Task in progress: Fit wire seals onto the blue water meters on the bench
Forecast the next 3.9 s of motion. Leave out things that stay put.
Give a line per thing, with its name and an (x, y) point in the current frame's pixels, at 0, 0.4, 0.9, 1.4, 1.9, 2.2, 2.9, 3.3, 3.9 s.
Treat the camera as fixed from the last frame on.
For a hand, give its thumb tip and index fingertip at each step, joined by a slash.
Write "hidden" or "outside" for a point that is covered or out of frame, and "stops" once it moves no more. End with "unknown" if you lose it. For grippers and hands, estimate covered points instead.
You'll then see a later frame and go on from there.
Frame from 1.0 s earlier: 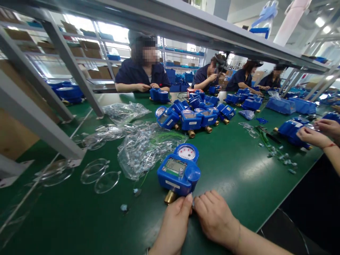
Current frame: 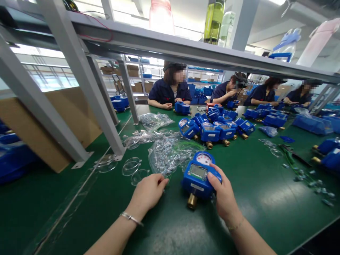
blue water meter: (201, 177) (209, 170) (216, 165) (220, 164) (217, 165) (217, 164) (216, 163) (213, 162) (213, 162)
left hand: (167, 178)/(164, 187) (202, 223)/(196, 231) (230, 231)/(226, 246) (211, 174)/(218, 153) (210, 167)/(218, 154) (214, 166)/(220, 153) (211, 166)/(219, 152) (214, 183)/(215, 190) (209, 196)/(206, 210)
right hand: (213, 173)/(211, 164) (222, 160)/(214, 152) (246, 206)/(231, 202) (256, 180)/(252, 184) (235, 169)/(234, 172) (234, 167)/(234, 170) (227, 172)/(226, 174) (229, 180)/(224, 172) (237, 186)/(236, 175)

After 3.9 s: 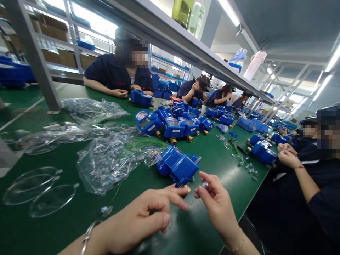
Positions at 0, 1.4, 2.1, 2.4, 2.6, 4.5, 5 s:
small light-blue wire seal: (205, 185) (194, 199) (190, 203) (190, 203) (191, 204) hidden hidden
left hand: (171, 212)/(166, 233) (186, 205)/(184, 215) (183, 204)/(183, 214) (183, 206)/(183, 216) (182, 206)/(182, 217) unknown
right hand: (201, 189)/(200, 176) (196, 206)/(203, 194) (193, 211)/(199, 196) (193, 212)/(199, 196) (194, 212)/(196, 199) unknown

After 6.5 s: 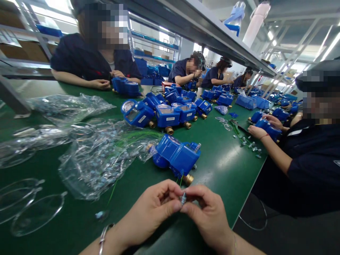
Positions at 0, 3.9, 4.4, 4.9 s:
small light-blue wire seal: (184, 199) hidden hidden (173, 193)
right hand: (183, 209)/(185, 194) (206, 116)/(214, 117) (182, 183)/(187, 184) (178, 189)/(173, 200)

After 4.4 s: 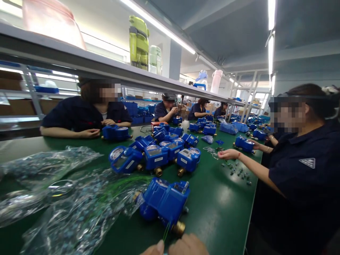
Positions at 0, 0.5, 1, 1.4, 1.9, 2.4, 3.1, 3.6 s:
small light-blue wire seal: hidden (167, 253) (170, 246) (172, 242) (173, 229) (171, 228) (175, 227) (175, 227)
right hand: (175, 236)/(182, 236) (173, 247)/outside (175, 245)/outside (178, 232)/(175, 253) (176, 233)/(176, 241) (179, 237)/(176, 235) (180, 221)/(173, 236) (201, 190)/(192, 188)

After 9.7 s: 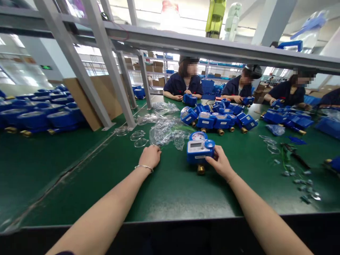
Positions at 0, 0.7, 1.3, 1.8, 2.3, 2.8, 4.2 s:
blue water meter with white faceplate: (200, 150) (208, 149) (204, 141) (209, 147) stops
left hand: (165, 149)/(163, 147) (178, 178)/(179, 188) (207, 179)/(208, 189) (199, 153)/(207, 139) (200, 157)/(203, 142) (203, 161)/(202, 141) (196, 175)/(193, 185)
right hand: (208, 159)/(209, 146) (220, 156)/(218, 145) (230, 164)/(220, 160) (230, 165)/(228, 165) (227, 166)/(227, 160) (224, 165)/(223, 162) (225, 183)/(224, 175)

